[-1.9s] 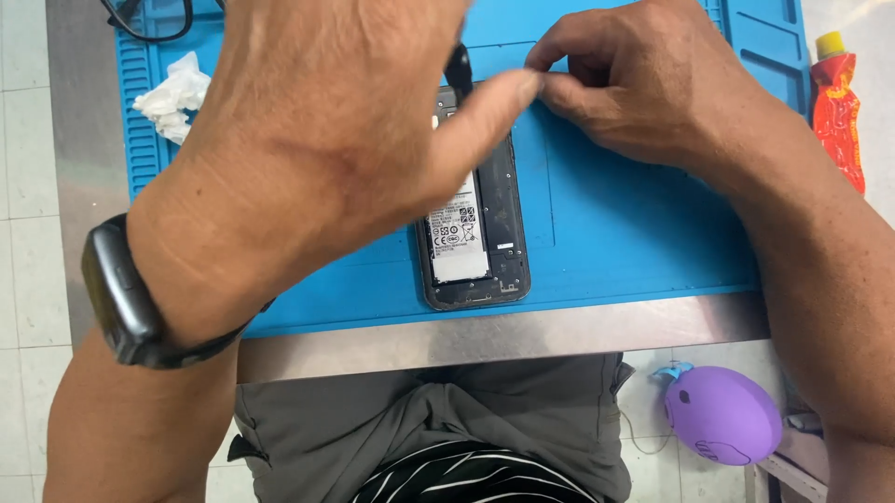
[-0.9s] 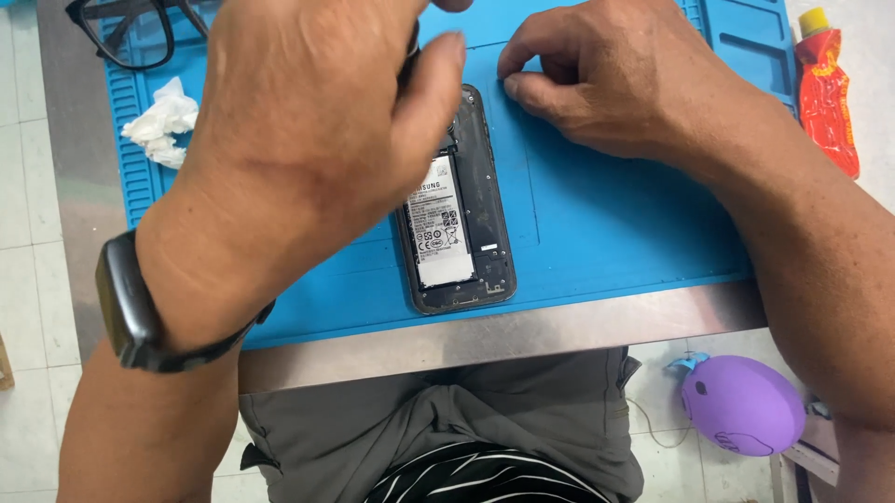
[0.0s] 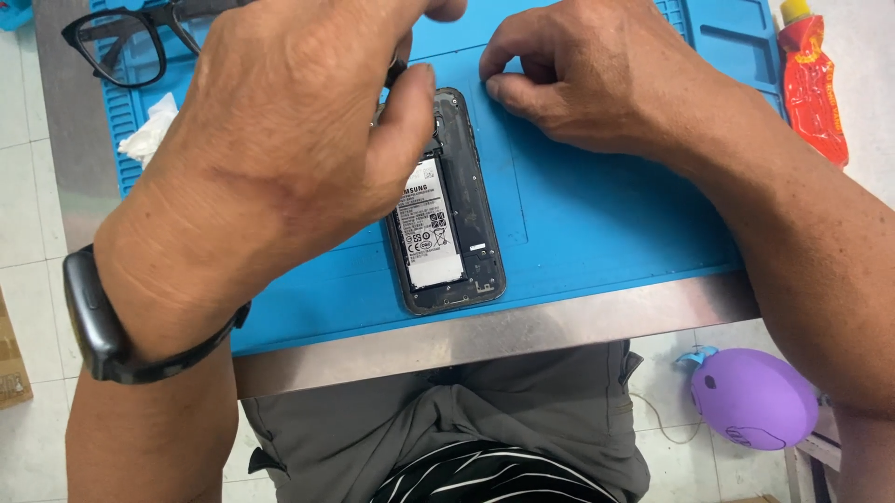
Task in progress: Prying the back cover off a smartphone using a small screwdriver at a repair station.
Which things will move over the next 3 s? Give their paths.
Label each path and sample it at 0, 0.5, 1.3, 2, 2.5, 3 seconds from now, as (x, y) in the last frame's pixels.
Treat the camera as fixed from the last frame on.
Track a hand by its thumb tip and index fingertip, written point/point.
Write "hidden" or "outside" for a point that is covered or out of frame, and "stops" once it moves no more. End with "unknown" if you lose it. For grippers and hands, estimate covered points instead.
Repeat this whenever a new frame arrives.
small black screwdriver: (394, 67) (387, 64) (385, 76) (389, 45) (393, 20) (401, 16)
left hand: (400, 75)/(444, 14) (434, 54)/(411, 19) (455, 60)/(397, 59) (417, 105)/(473, 25) (419, 11)/(386, 16) (433, 10)/(394, 12)

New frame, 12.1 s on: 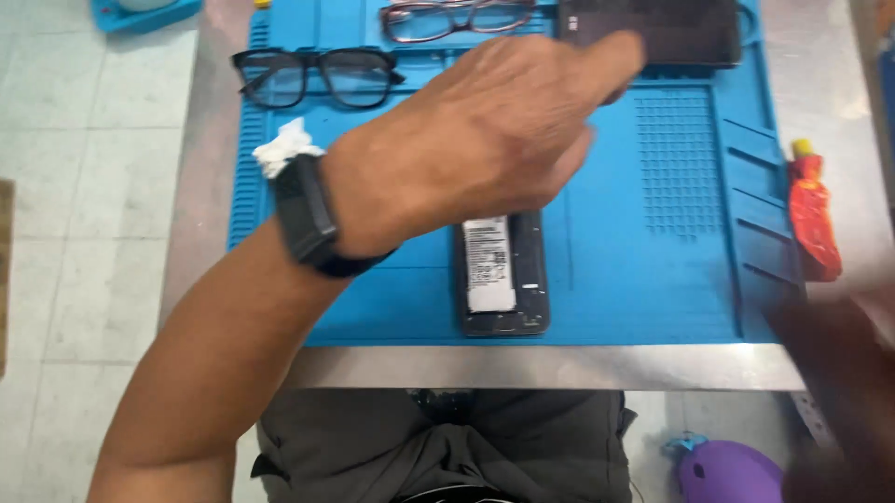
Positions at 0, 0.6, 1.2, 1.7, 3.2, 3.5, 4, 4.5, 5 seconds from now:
small black screwdriver: hidden (525, 105) hidden hidden (445, 95) (432, 98) (434, 99) (464, 119) (464, 118)
left hand: (550, 120)/(567, 109) (529, 117)/(538, 95) (546, 118)/(523, 96) (526, 109)/(530, 98) (478, 97)/(484, 59) (463, 104)/(468, 63) (465, 104)/(471, 66) (467, 130)/(513, 86) (488, 117)/(507, 76)
right hand: (774, 238)/(738, 212) (551, 132)/(559, 146) (546, 127)/(568, 143) (553, 130)/(574, 149) (542, 135)/(522, 126) stops

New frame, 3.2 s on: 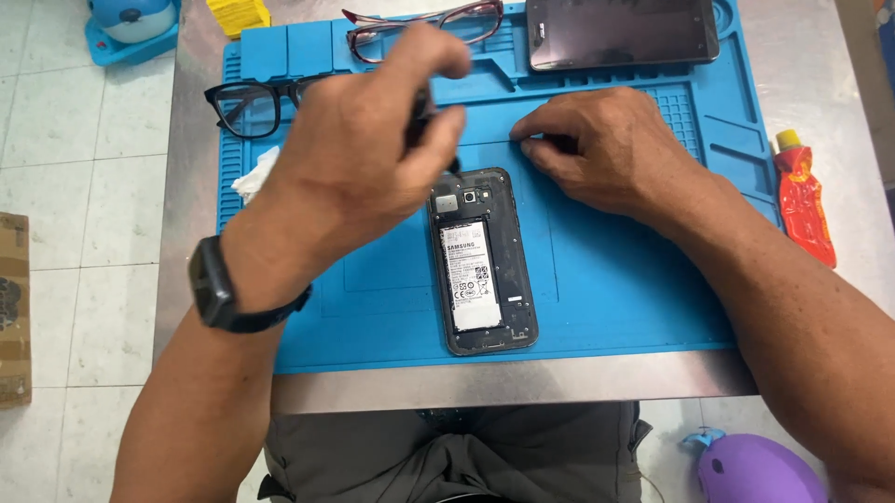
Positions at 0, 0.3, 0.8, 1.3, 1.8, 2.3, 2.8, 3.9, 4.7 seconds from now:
small black screwdriver: (422, 115) (410, 118) (413, 119) (442, 138) (442, 137) (442, 135) (436, 138) (436, 127) (441, 152)
left hand: (456, 115)/(458, 78) (443, 121)/(443, 82) (446, 121)/(446, 85) (447, 149)/(487, 105) (470, 132)/(484, 93) (437, 129)/(468, 96) (456, 113)/(452, 78) (490, 136)/(480, 50) (444, 134)/(470, 109)

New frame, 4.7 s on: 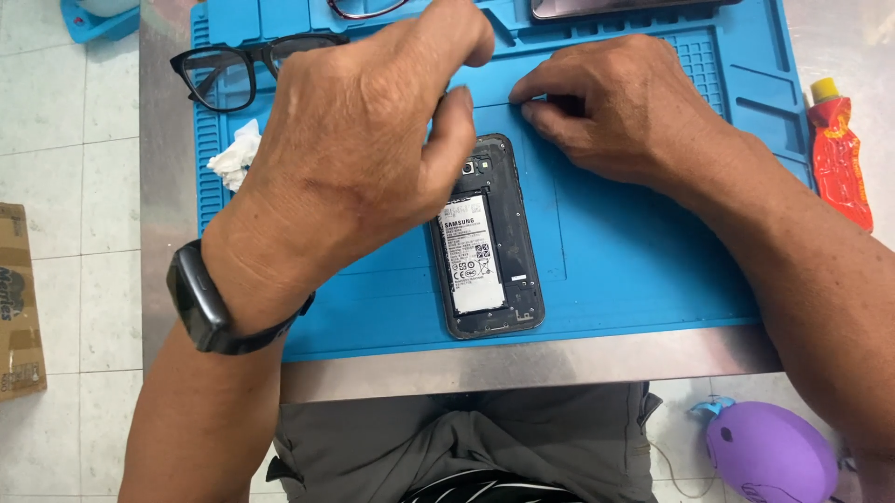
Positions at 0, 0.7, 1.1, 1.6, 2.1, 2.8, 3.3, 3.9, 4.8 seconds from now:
small black screwdriver: (432, 117) (441, 108) (446, 103) (434, 95) (430, 97) (431, 103) (410, 93) (435, 101) (431, 96)
left hand: (435, 96)/(464, 63) (442, 80)/(457, 54) (457, 104)/(495, 45) (493, 87)/(471, 16) (462, 92)/(480, 38) (431, 115)/(442, 85) (459, 82)/(418, 59) (487, 84)/(470, 25) (468, 81)/(460, 67)

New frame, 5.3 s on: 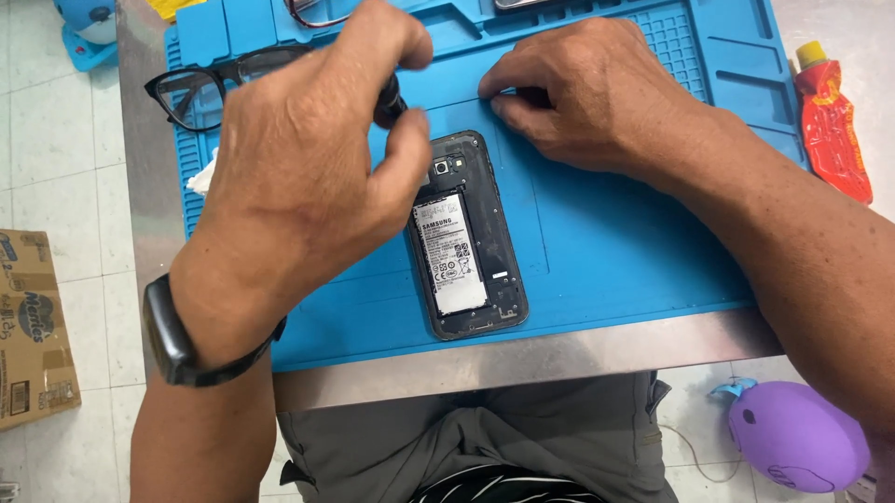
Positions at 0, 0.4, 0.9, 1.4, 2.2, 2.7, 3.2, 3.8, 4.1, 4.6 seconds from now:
small black screwdriver: (390, 102) (374, 91) (380, 109) (370, 106) (368, 103) (345, 109) (374, 116) (401, 73) (385, 84) (357, 105)
left hand: (402, 115)/(415, 65) (412, 90)/(397, 38) (382, 141)/(425, 44) (397, 115)/(409, 60) (401, 90)/(393, 59) (393, 84)/(348, 101) (374, 83)/(372, 56) (432, 56)/(361, 97) (391, 88)/outside (377, 94)/(335, 67)

